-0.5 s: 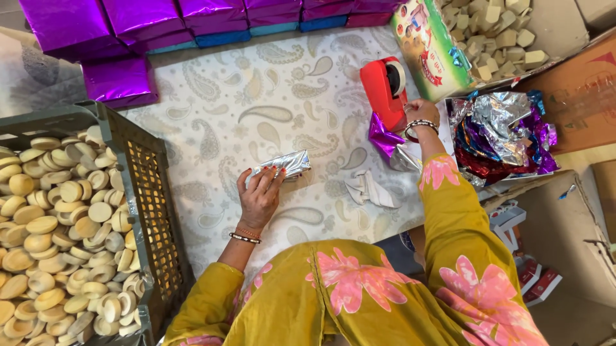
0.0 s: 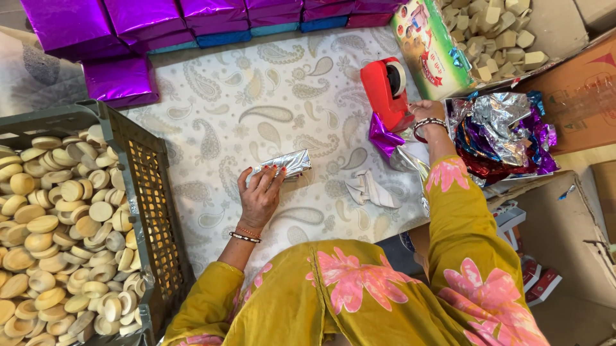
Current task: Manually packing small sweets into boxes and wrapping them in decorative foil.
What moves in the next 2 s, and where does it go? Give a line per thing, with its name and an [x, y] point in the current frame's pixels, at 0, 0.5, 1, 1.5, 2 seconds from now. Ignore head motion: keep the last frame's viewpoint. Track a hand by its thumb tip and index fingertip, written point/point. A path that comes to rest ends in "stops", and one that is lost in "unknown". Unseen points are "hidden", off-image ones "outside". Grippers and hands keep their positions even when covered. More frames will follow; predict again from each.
strip of clear adhesive tape: [406, 103] [408, 108] [410, 113] [410, 114] [411, 119]
right hand: [409, 105]/[409, 106] [412, 114]/[415, 110] [412, 123]/[417, 119] [413, 119]/[414, 120] [412, 117]/[412, 121]

